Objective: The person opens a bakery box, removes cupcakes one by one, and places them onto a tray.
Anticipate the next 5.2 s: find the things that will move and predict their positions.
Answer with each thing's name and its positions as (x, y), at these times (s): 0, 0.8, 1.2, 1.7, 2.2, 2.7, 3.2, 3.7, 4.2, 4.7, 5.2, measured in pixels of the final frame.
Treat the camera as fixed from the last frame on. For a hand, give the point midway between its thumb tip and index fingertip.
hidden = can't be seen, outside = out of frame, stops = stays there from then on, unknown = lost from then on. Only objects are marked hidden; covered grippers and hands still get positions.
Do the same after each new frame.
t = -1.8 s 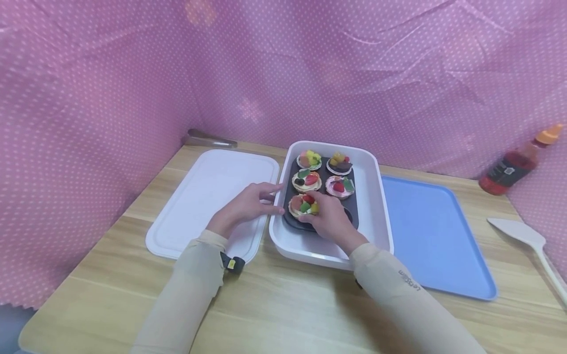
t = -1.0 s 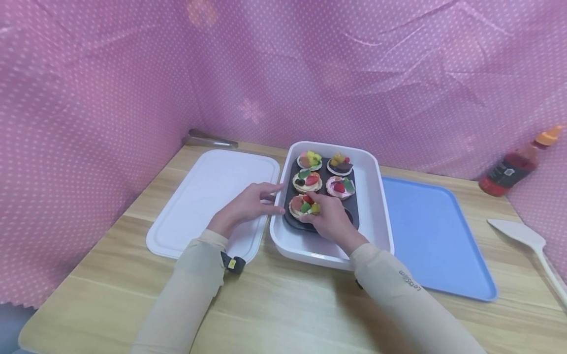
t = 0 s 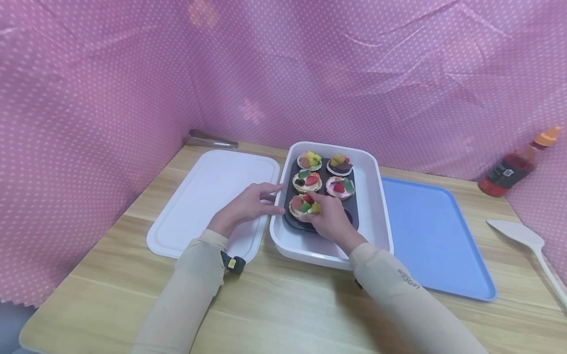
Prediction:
cream cupcake with peach, red and yellow fruit: (305, 207) (305, 206) (306, 206) (315, 194) (332, 182) (364, 177) (395, 170) (407, 176) (401, 181) stops
right hand: (299, 204) (301, 202) (301, 201) (310, 190) (329, 177) (362, 172) (392, 166) (403, 171) (393, 177) (396, 180) (400, 181)

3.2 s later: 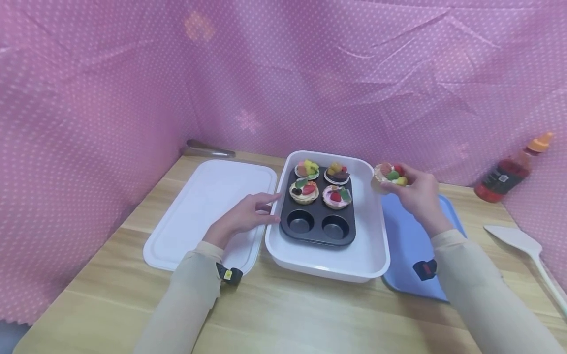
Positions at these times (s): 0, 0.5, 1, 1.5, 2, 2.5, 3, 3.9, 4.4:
cream cupcake with peach, red and yellow fruit: (390, 178) (402, 183) (396, 188) stops
right hand: (387, 173) (399, 178) (390, 184) (392, 187) (396, 188) (403, 176) (396, 156) (346, 163) (334, 180)

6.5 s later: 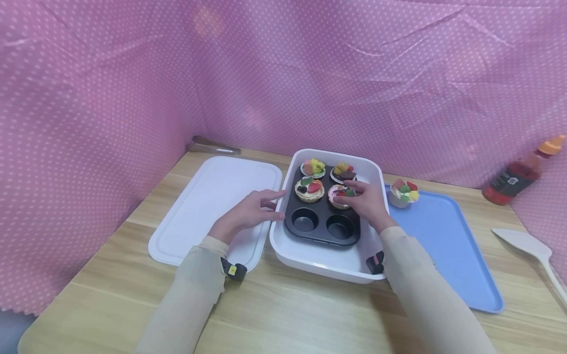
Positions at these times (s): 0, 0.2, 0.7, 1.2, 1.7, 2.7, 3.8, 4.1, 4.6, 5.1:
pink frosted strawberry cupcake: (342, 197) (341, 197) (338, 196) (339, 196) (343, 200) (345, 197) (347, 196) (344, 196) (348, 188) (377, 186)
right hand: (336, 190) (335, 190) (332, 189) (334, 188) (336, 192) (340, 187) (341, 185) (339, 186) (343, 179) (371, 175)

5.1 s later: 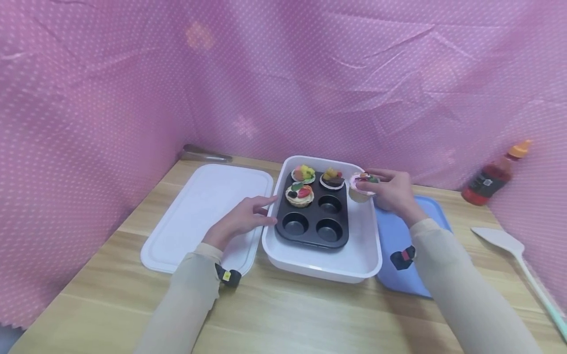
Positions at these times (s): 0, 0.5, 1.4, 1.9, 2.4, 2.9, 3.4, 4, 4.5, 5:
pink frosted strawberry cupcake: (362, 187) (393, 182) (429, 199) (428, 202) (429, 200) (425, 201) stops
right hand: (357, 177) (388, 172) (424, 187) (427, 192) (427, 192) (425, 191) (425, 191) (426, 195) (433, 188) (426, 165)

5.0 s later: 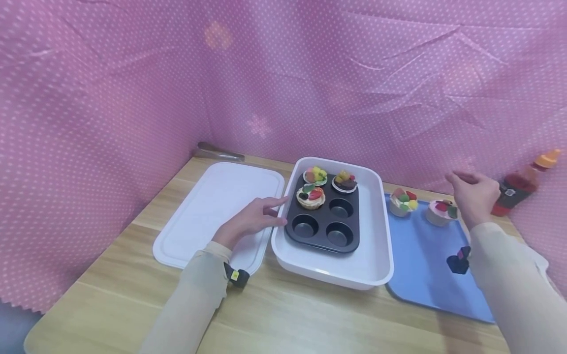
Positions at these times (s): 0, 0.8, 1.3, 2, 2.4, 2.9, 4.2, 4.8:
right hand: (445, 172) (360, 157) (330, 167) (317, 179) (313, 182) (310, 187) stops

